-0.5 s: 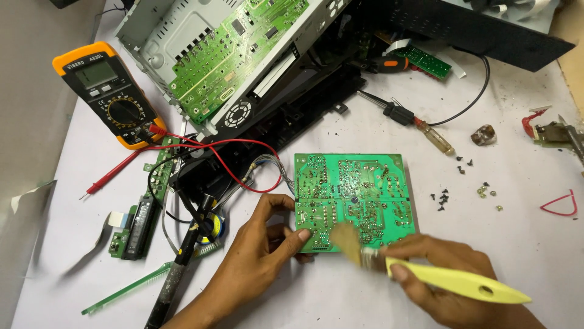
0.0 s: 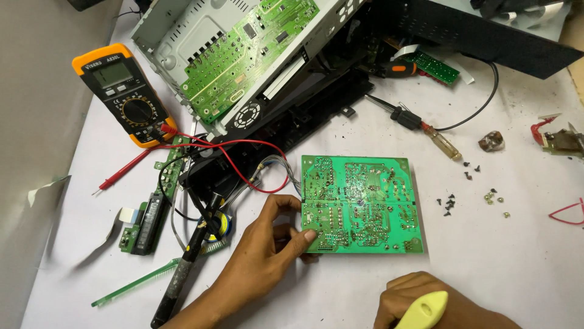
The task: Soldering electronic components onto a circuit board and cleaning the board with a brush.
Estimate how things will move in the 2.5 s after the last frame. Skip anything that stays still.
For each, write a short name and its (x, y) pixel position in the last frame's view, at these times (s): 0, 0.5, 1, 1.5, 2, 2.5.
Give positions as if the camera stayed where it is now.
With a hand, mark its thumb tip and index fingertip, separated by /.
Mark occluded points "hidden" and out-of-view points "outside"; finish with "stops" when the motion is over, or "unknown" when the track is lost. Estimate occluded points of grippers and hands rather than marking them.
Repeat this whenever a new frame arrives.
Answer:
yellow-handled paintbrush: (415, 320) (424, 322) (420, 322) (420, 321) (459, 262) (392, 224)
left hand: (312, 233)/(302, 215) (305, 230)/(303, 214) (320, 244)/(303, 212) (322, 246)/(304, 212) (315, 243)/(305, 212) (313, 244)/(303, 212)
right hand: outside (392, 328)/outside (383, 325)/outside (383, 328)/(393, 328) (435, 255)/(427, 237) (372, 226)/(359, 207)

